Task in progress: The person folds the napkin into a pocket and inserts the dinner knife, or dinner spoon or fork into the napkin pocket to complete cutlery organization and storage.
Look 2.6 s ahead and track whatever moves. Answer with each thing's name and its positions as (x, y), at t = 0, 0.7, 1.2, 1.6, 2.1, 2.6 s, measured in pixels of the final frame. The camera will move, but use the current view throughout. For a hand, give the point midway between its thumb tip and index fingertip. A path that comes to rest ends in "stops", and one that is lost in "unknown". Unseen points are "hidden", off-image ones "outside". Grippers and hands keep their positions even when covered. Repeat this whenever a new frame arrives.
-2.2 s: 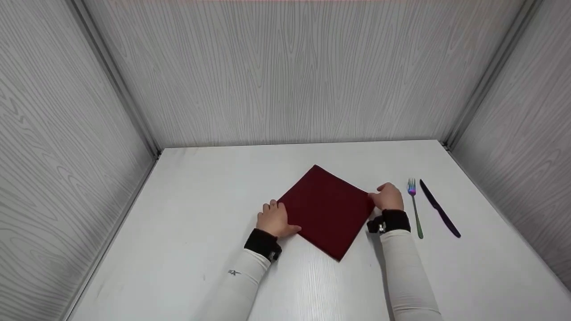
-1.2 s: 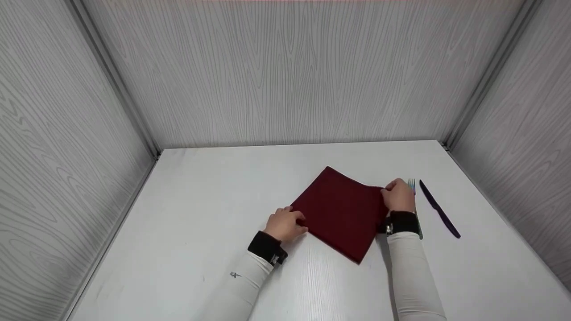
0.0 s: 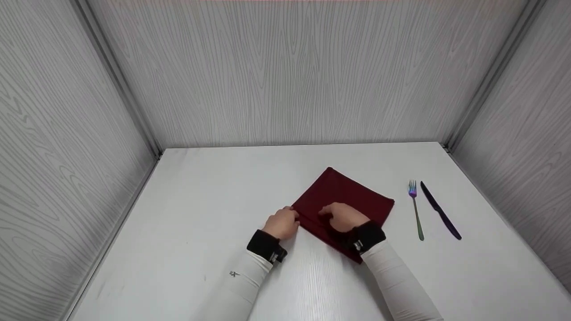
left hand: (295, 216) (293, 213) (287, 205) (290, 205) (290, 212) (300, 217)
right hand: (323, 212) (326, 225) (327, 231) (324, 230) (322, 231) (325, 225)

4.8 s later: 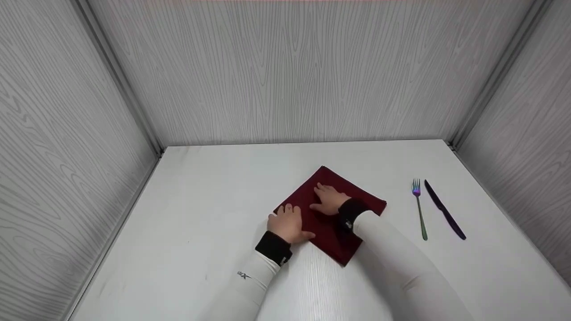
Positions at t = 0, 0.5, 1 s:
right hand: (310, 192) (312, 177) (312, 174)

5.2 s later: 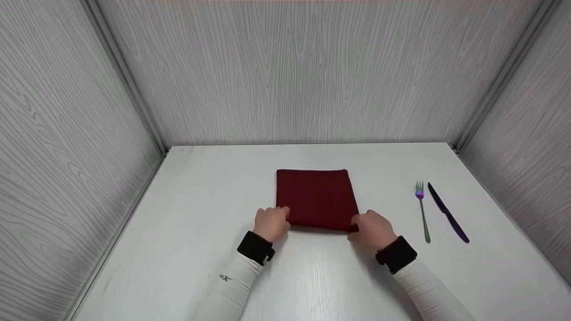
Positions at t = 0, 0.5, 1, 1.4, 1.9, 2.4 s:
left hand: (282, 219) (284, 222) (283, 222) (285, 219) (279, 210) (278, 189)
right hand: (348, 230) (352, 221) (351, 220) (351, 216) (355, 209) (366, 192)

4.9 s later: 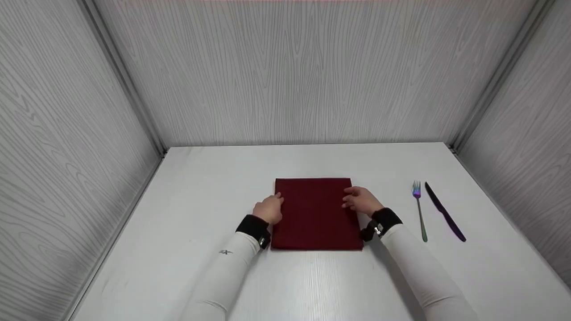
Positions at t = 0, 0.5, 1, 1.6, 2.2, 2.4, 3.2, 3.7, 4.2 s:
dark red cloth napkin: (316, 214) (315, 205) (316, 204) (316, 204) (315, 203) stops
left hand: (276, 201) (278, 191) (287, 199) (296, 229) (293, 223) (294, 221) (283, 217) (276, 217) (277, 217)
right hand: (341, 190) (340, 181) (340, 196) (337, 214) (333, 217) (329, 227) (337, 217) (339, 220) (351, 220)

